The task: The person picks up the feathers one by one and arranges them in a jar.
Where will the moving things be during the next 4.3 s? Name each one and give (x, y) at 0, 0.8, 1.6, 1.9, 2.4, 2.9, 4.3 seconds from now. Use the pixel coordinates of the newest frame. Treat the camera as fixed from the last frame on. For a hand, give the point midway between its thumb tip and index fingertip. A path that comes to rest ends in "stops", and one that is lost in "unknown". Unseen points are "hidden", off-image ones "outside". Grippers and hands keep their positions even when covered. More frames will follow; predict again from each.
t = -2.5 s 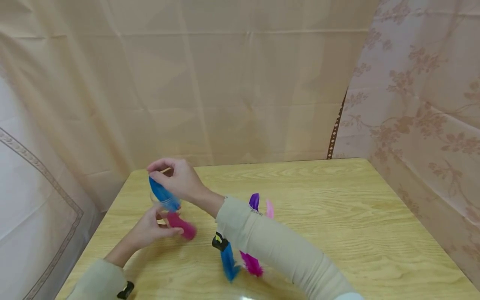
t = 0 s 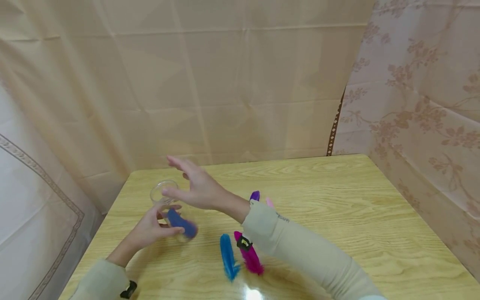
right hand: (166, 173) (177, 184) (205, 187) (216, 189) (225, 197) (229, 204) (227, 206)

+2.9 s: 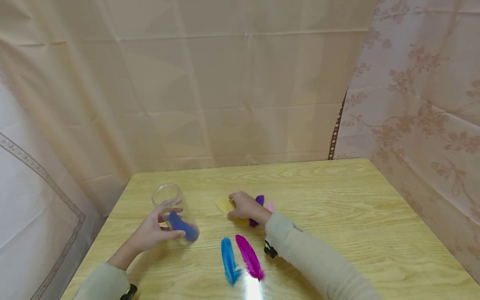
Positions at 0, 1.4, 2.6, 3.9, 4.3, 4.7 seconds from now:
yellow feather: (233, 212) (229, 213) (223, 204) (218, 195) (217, 194) (213, 193)
right hand: (230, 207) (228, 209) (222, 200) (216, 191) (214, 187) (209, 185)

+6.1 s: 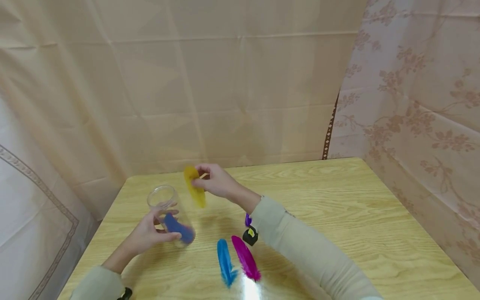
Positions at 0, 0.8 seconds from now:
yellow feather: (194, 187) (178, 182)
right hand: (191, 180) (174, 175)

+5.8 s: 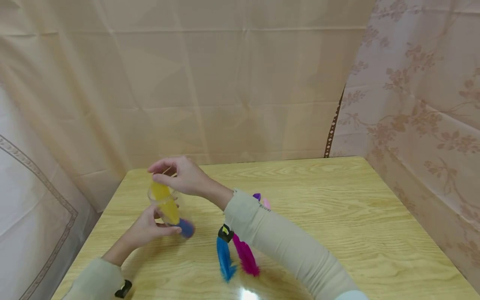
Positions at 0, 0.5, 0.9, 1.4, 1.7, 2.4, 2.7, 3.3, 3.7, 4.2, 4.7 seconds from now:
yellow feather: (165, 201) (175, 219) stops
right hand: (152, 176) (152, 175) (153, 176) (155, 175) (170, 172) (201, 218) (211, 239) (218, 250) (218, 252) stops

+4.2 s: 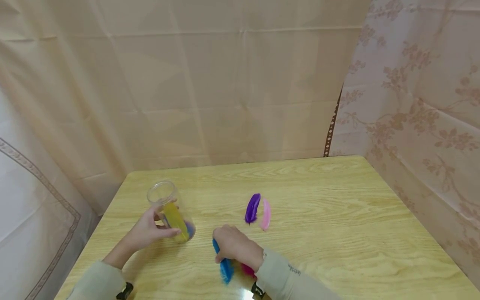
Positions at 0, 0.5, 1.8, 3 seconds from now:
blue feather: (224, 262) (224, 262) (204, 245) (191, 220)
right hand: (218, 255) (219, 256) (195, 238) (179, 215)

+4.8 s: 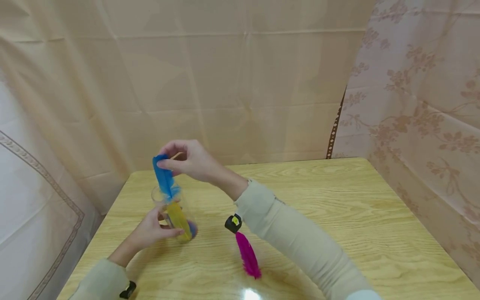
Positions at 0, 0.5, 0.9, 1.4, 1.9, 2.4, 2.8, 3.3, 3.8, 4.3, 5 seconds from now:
blue feather: (165, 178) (163, 173) (165, 179) (165, 180) (164, 182) (165, 186) (167, 186) (168, 189) (167, 189) (181, 223) (181, 223)
right hand: (160, 163) (159, 160) (160, 165) (159, 165) (158, 169) (159, 172) stops

